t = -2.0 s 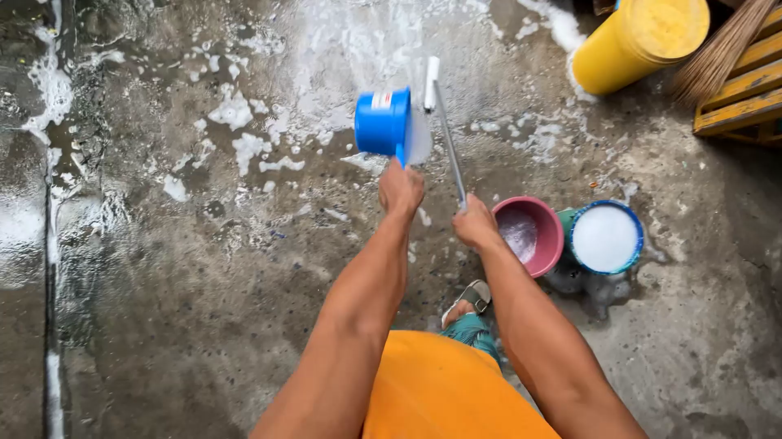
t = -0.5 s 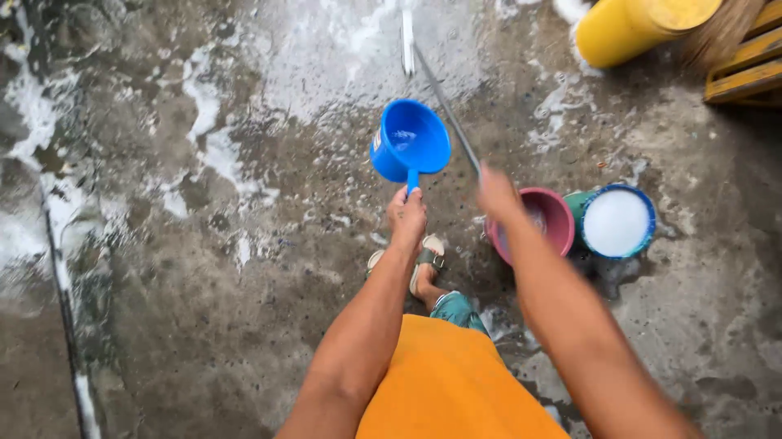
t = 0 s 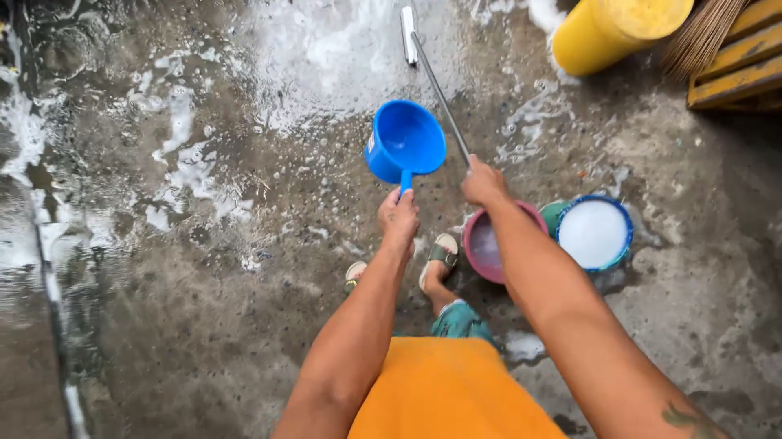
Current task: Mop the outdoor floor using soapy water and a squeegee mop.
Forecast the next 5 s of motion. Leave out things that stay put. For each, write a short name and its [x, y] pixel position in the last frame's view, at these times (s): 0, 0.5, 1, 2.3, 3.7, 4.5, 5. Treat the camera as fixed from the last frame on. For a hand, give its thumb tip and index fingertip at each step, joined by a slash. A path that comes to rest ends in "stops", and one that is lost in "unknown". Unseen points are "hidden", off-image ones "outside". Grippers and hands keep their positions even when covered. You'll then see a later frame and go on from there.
blue plastic water dipper: [406, 143] [418, 141] [425, 141] [433, 137] [459, 147] [467, 147] [477, 150]
squeegee mop with metal handle: [439, 95] [436, 95] [459, 104] [477, 130] [502, 183] [515, 112] [510, 116]
left hand: [409, 193]/[413, 191] [418, 192]/[423, 192] [422, 193]/[428, 194] [431, 191]/[435, 189] [453, 195]/[458, 198] [460, 199]/[464, 200] [468, 200]/[472, 203]
right hand: [475, 182]/[475, 163] [470, 187]/[471, 177] [495, 193]/[493, 182] [508, 222]/[510, 200] [535, 297]/[538, 272] [534, 197]/[541, 178] [537, 202]/[536, 181]

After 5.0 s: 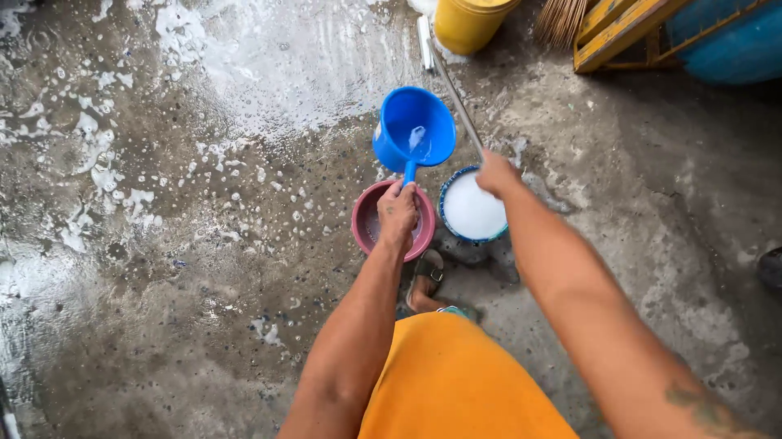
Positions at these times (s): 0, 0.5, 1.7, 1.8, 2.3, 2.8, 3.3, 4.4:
blue plastic water dipper: [414, 129] [420, 134] [382, 122] [382, 129] [364, 122] [344, 133] [349, 138] [407, 149]
squeegee mop with metal handle: [451, 90] [456, 94] [394, 108] [415, 149] [373, 111] [337, 92] [333, 95] [432, 101]
left hand: [412, 183]/[417, 186] [416, 186]/[422, 187] [389, 179]/[394, 179] [387, 181]/[393, 182] [378, 182]/[386, 185] [362, 189]/[368, 187] [363, 193]/[370, 192] [405, 204]/[411, 204]
right hand: [486, 176]/[485, 154] [492, 190]/[490, 158] [442, 179]/[442, 154] [471, 234]/[464, 206] [428, 179]/[425, 166] [413, 181]/[406, 154] [410, 160]/[406, 144] [475, 197]/[477, 170]

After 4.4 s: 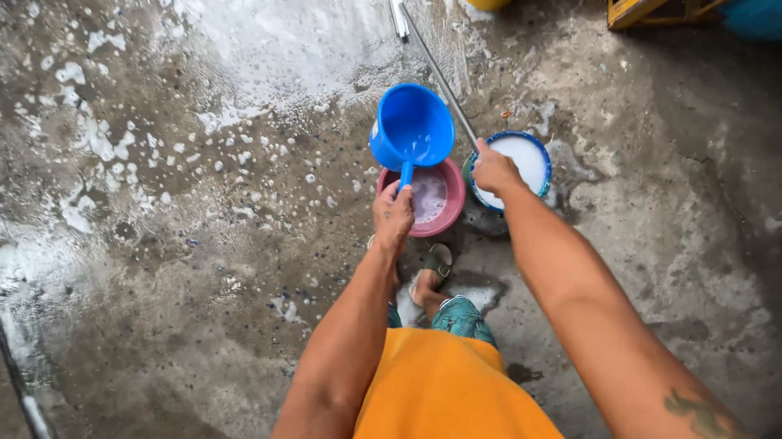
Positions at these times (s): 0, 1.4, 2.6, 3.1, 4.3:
blue plastic water dipper: [412, 127] [464, 143] [482, 155] [476, 157] [308, 130]
squeegee mop with metal handle: [437, 73] [498, 141] [501, 89] [486, 73] [347, 102]
left hand: [410, 184]/[416, 184] [451, 192]/[454, 196] [469, 190]/[467, 192] [466, 201]/[468, 200] [346, 162]/[353, 164]
right hand: [483, 174]/[485, 147] [534, 235]/[538, 207] [543, 179]/[545, 173] [541, 158]/[538, 137] [409, 157]/[406, 148]

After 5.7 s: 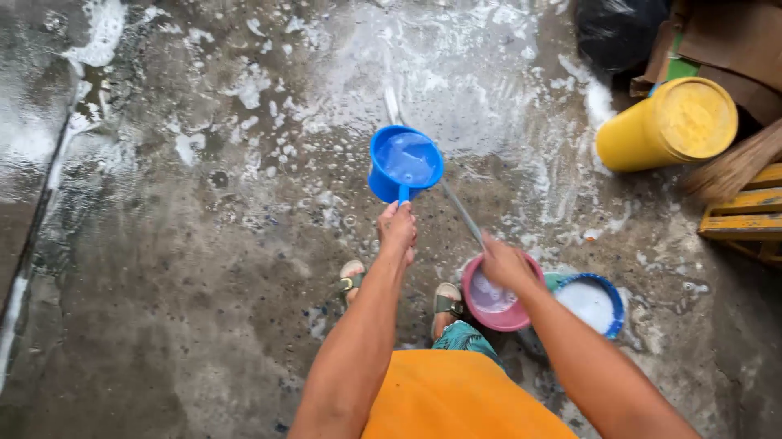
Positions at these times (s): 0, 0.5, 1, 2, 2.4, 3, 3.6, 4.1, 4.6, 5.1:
blue plastic water dipper: [404, 163] [391, 146] [387, 154] [363, 133] [353, 127] [340, 122] [322, 132] [275, 123] [287, 108] [289, 111]
squeegee mop with metal handle: [445, 188] [437, 206] [429, 209] [392, 151] [372, 124] [350, 107] [335, 96] [329, 118] [349, 122] [348, 123]
left hand: [407, 203]/[411, 203] [398, 191]/[403, 194] [393, 193]/[395, 191] [369, 178]/[375, 177] [365, 170]/[370, 170] [349, 167]/[353, 164] [340, 165]/[346, 166] [314, 157]/[315, 160] [304, 143]/[310, 142] [305, 155]/[308, 150]
right hand: [490, 250]/[483, 229] [487, 287]/[484, 268] [484, 280]/[481, 268] [438, 217]/[431, 189] [425, 177]/[421, 162] [408, 170]/[405, 152] [394, 164]/[387, 146] [390, 172]/[385, 156] [411, 194]/[406, 164] [420, 190]/[410, 159]

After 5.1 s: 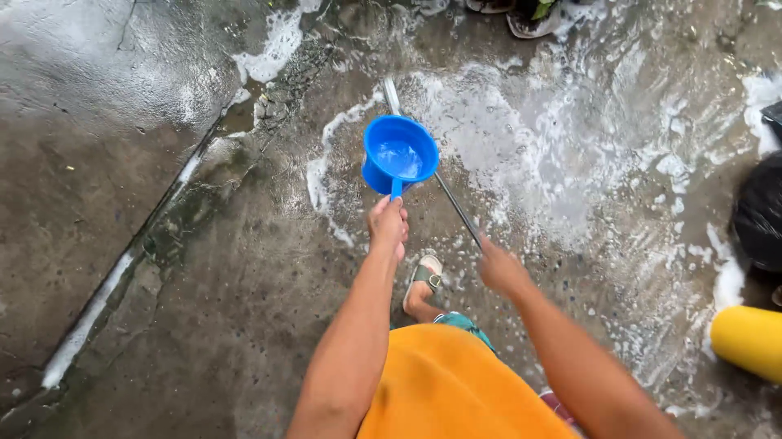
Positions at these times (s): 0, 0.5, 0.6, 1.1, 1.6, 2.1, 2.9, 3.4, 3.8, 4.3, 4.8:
blue plastic water dipper: [400, 154] [394, 143] [393, 145] [388, 148] [387, 136] [388, 126] [378, 124] [388, 122] [387, 107] [377, 115] [405, 145]
squeegee mop with metal handle: [439, 178] [432, 186] [413, 142] [430, 171] [434, 170] [437, 164] [383, 98] [415, 102] [436, 132] [427, 151] [431, 144]
left hand: [398, 196]/[401, 192] [399, 193]/[402, 189] [398, 196]/[402, 191] [396, 192]/[399, 188] [396, 186]/[401, 182] [394, 178]/[396, 171] [386, 177]/[390, 173] [400, 175]/[401, 170] [409, 163]/[404, 152] [409, 174]/[391, 161] [447, 194]/[440, 197]
right hand: [484, 261]/[484, 230] [496, 282]/[493, 274] [462, 216]/[460, 188] [484, 245]/[475, 212] [493, 261]/[492, 236] [502, 259]/[497, 239] [440, 184]/[433, 162] [458, 202]/[456, 179] [468, 236]/[469, 214] [455, 236]/[458, 214] [443, 222]/[449, 203]

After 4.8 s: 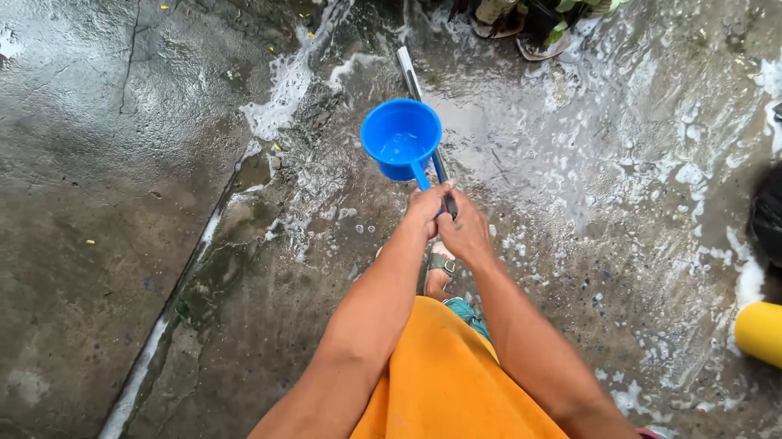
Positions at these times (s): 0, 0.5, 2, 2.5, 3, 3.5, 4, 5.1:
blue plastic water dipper: [401, 138] [384, 138] [380, 122] [384, 94] [384, 110] [369, 144] [361, 113] [405, 149]
squeegee mop with metal handle: [426, 134] [431, 148] [419, 123] [419, 114] [420, 133] [405, 149] [394, 119] [441, 158]
left hand: [448, 182]/[442, 186] [451, 196]/[431, 201] [437, 163]/[439, 172] [434, 165]/[441, 171] [443, 175]/[436, 180] [432, 193]/[426, 198] [418, 158]/[414, 164] [404, 190]/[410, 201]
right hand: [445, 212]/[450, 192] [439, 227]/[441, 206] [434, 167]/[439, 155] [433, 157]/[437, 144] [437, 167]/[442, 156] [427, 202]/[429, 187] [409, 158]/[413, 151] [464, 262]/[471, 221]

